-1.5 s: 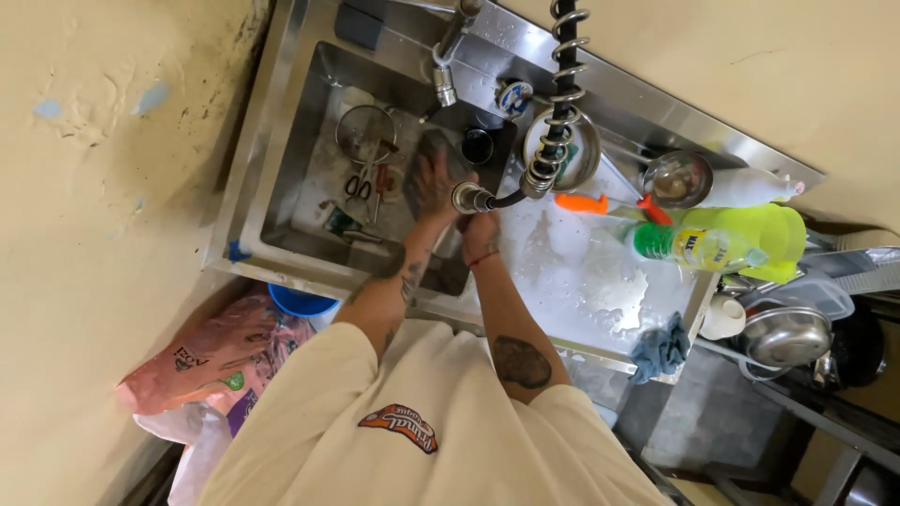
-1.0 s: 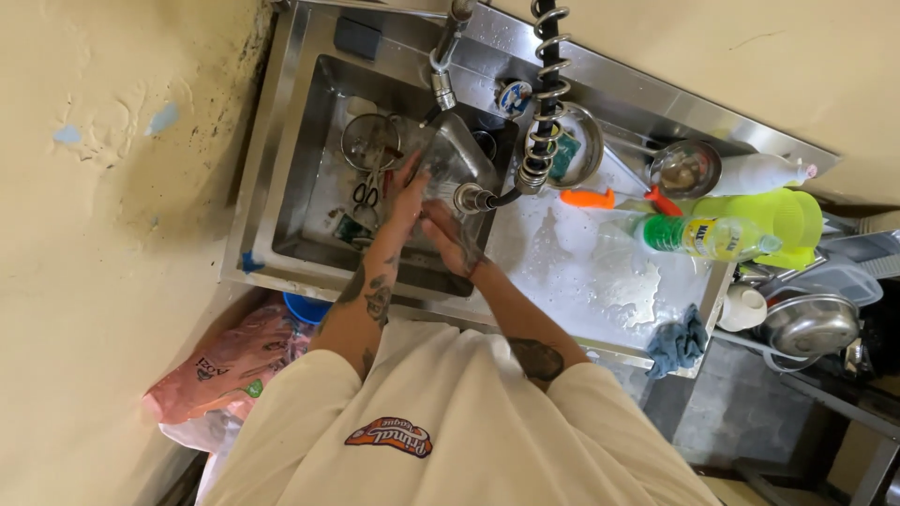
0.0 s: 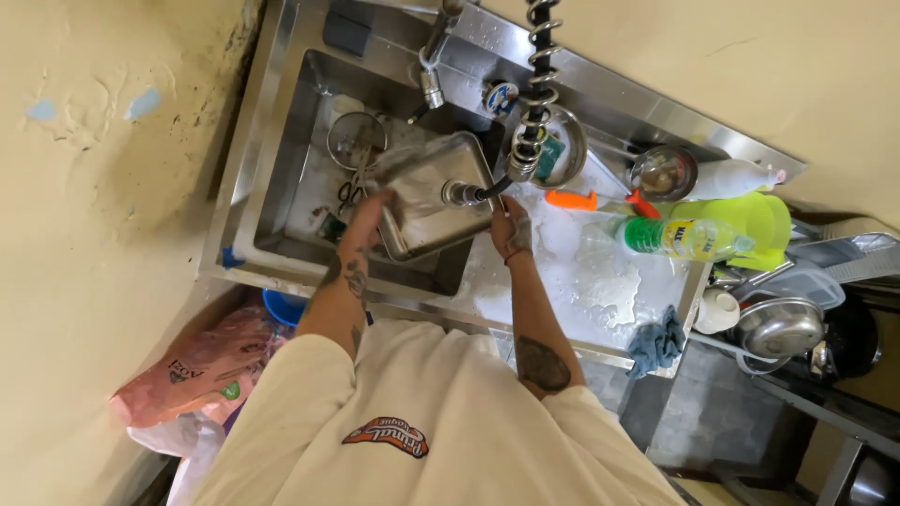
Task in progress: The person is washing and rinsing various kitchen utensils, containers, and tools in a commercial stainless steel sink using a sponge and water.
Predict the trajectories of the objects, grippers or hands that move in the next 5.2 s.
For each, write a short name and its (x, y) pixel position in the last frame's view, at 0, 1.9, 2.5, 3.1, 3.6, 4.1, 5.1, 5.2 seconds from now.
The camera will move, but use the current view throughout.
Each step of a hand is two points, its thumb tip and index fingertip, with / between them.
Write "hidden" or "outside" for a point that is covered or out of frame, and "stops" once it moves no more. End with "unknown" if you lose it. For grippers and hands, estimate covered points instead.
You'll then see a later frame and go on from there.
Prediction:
rectangular stainless steel pan: (433, 197) (447, 196) (429, 191) (390, 185) (393, 187) (412, 192) (410, 186) (410, 185)
spray nozzle on a coiled hose: (458, 194) (458, 194) (458, 194) (458, 194) (442, 191) (449, 180) (425, 194) (454, 168)
left hand: (390, 191)/(380, 195) (417, 212)/(412, 212) (381, 202)/(364, 184) (365, 186)/(344, 172) (376, 178)/(354, 172) (391, 180)/(370, 171) (382, 180)/(365, 165) (384, 180)/(368, 165)
right hand: (496, 197)/(493, 192) (501, 214)/(506, 197) (490, 219)/(493, 214) (445, 175)/(441, 162) (435, 212)/(450, 166) (444, 190)/(446, 171) (430, 197)/(427, 177) (451, 176)/(450, 158)

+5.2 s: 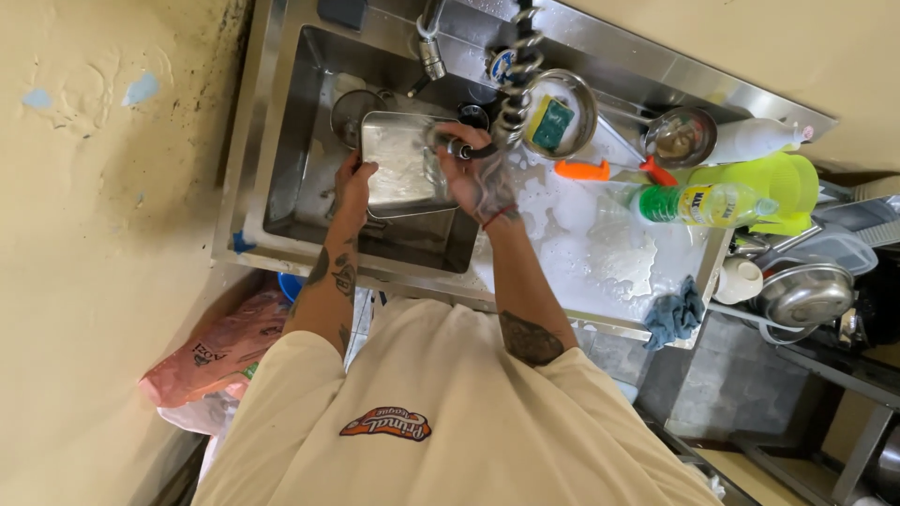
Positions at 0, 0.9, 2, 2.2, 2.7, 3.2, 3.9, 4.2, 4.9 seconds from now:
rectangular stainless steel pan: (408, 164) (412, 172) (411, 144) (408, 159) (462, 160) (602, 212) (872, 339) (850, 346) (781, 376)
spray nozzle on a coiled hose: (447, 143) (464, 162) stops
left hand: (380, 160)/(365, 146) (386, 213)/(393, 189) (399, 156)/(379, 156) (375, 180)/(363, 154) (412, 156)/(391, 143) (420, 148)/(427, 140) (477, 235)/(476, 225) (521, 255)/(517, 245) (546, 275)/(535, 268)
right hand: (445, 152)/(443, 133) (472, 160)/(456, 164) (405, 206)/(412, 198) (456, 182)/(468, 168) (475, 214)/(508, 177) (591, 268)/(610, 265) (815, 348)/(802, 335) (799, 344)/(787, 341) (780, 373)/(760, 360)

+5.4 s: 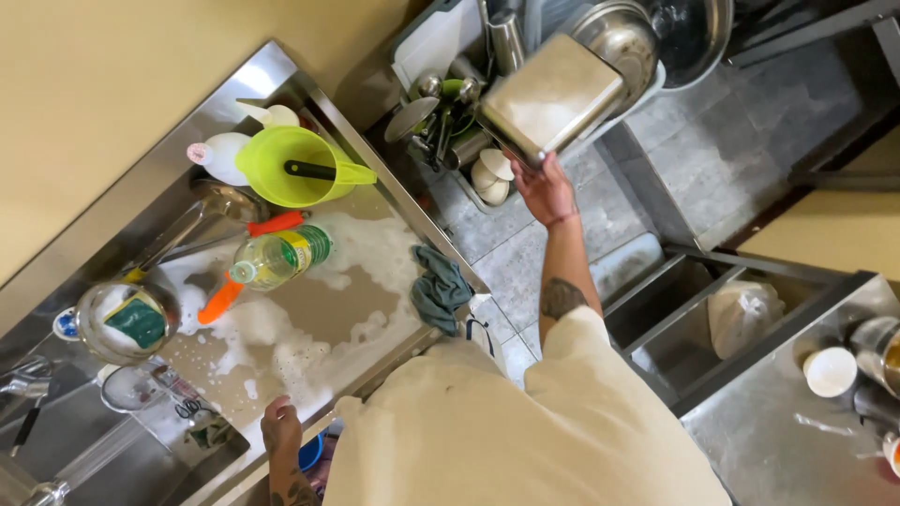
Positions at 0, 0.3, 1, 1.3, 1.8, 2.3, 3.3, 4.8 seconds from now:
rectangular stainless steel pan: (553, 98) (466, 86) (484, 82) (586, 19) outside stops
orange-handled knife: (232, 285) (232, 285) (232, 285) (232, 285) (232, 285) (232, 285) (283, 286) (143, 385)
round steel soap bowl with green sponge: (127, 322) (127, 322) (127, 322) (127, 322) (127, 322) (115, 314) (157, 333) (157, 333)
left hand: (284, 409)/(289, 400) (291, 420)/(294, 410) (294, 425)/(296, 415) (297, 427)/(299, 417) (294, 421)/(294, 406) (159, 347)/(152, 347) (206, 378)/(197, 370) (140, 383)/(150, 371)
right hand: (548, 152)/(524, 149) (504, 119)/(472, 119) (499, 127)/(507, 135) (568, 58)/(571, 72) (542, 50)/(544, 45) (524, 208)/(525, 205) (282, 322)/(276, 304) (158, 385)/(160, 380)

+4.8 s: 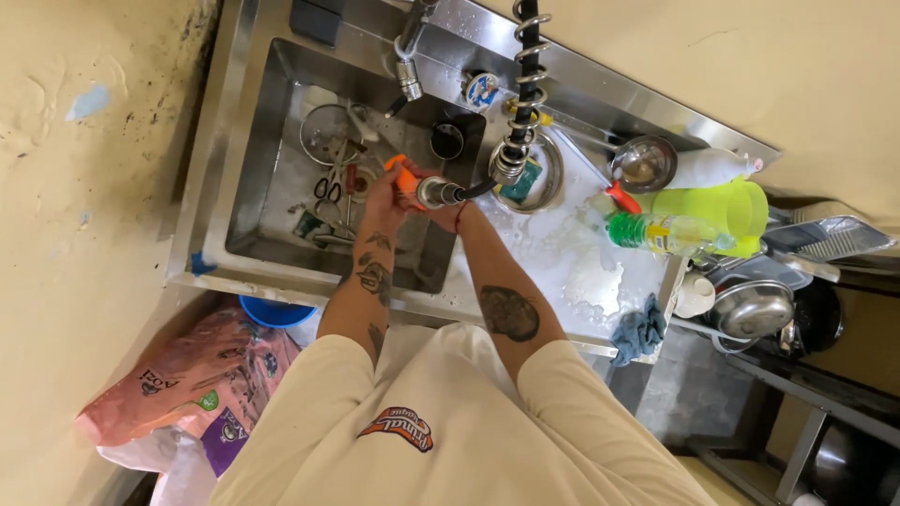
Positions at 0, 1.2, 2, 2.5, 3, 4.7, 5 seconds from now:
orange-handled knife: (395, 164) (424, 176) (405, 179) (521, 241) (784, 367) (697, 238) (697, 238)
round steel soap bowl with green sponge: (526, 171) (526, 171) (526, 171) (526, 171) (526, 171) (507, 158) (496, 148)
left hand: (400, 161)/(409, 162) (375, 157)/(396, 160) (402, 169)/(417, 171) (407, 184)/(413, 180) (413, 206)/(418, 198) (489, 176)/(477, 165) (511, 168)/(485, 124)
right hand: (418, 181)/(414, 178) (446, 200)/(445, 195) (424, 206)/(431, 218) (540, 275)/(537, 254) (749, 394)/(751, 382) (667, 271)/(668, 266) (624, 315)/(633, 310)

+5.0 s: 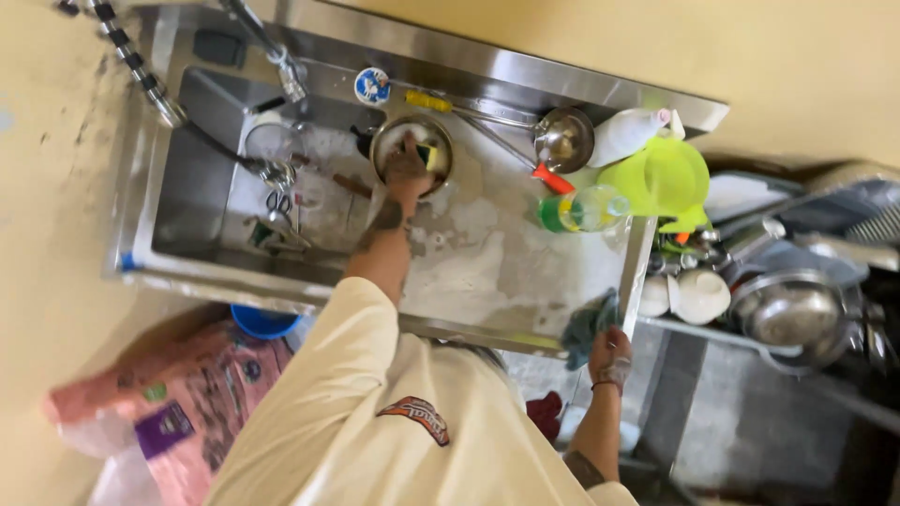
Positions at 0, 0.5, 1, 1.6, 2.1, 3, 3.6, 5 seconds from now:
round steel soap bowl with green sponge: (412, 155) (422, 221) (476, 275) (516, 306) stops
steel ladle with yellow handle: (562, 141) (562, 141) (562, 141) (537, 134) (357, 156) (269, 151) (282, 148) (319, 172)
left hand: (440, 175)/(406, 134) (442, 240)/(430, 220) (451, 173)/(452, 170) (430, 202)/(432, 181) (300, 275)/(305, 262) (313, 168)/(321, 171) (324, 160)/(340, 162) (343, 184)/(348, 187)
right hand: (602, 333)/(615, 327) (463, 284)/(484, 271) (492, 297)/(494, 304) (552, 342)/(566, 340) (422, 238)/(426, 235) (344, 227)/(343, 229) (355, 223)/(353, 224) (369, 250)/(372, 256)

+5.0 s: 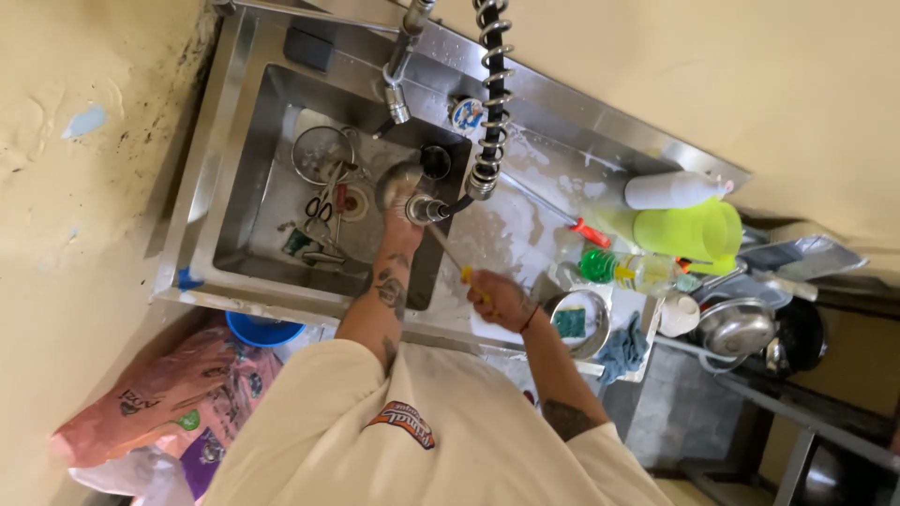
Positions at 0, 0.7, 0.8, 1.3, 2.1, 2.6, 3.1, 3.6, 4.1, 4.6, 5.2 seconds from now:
steel ladle with yellow handle: (402, 187) (407, 183) (414, 176) (412, 178) (417, 196) (418, 202) (425, 204) (414, 202) (417, 211) (415, 202) (391, 211)
left hand: (423, 200)/(425, 203) (396, 185)/(415, 182) (421, 188)/(428, 187) (422, 193)/(428, 182) (405, 194)/(395, 184) (402, 185)/(389, 186) (400, 203)/(401, 212) (391, 212)/(383, 211) (392, 197)/(382, 197) (391, 207)/(387, 208) (410, 197)/(407, 184)
right hand: (473, 273)/(470, 278) (468, 298)/(461, 292) (475, 293)/(466, 288) (469, 286)/(459, 286) (492, 321)/(485, 306) (474, 335)/(476, 314) (483, 328)/(482, 305) (482, 328)/(480, 306) (487, 335)/(484, 313) (481, 330)/(477, 308) (467, 322)/(467, 307)

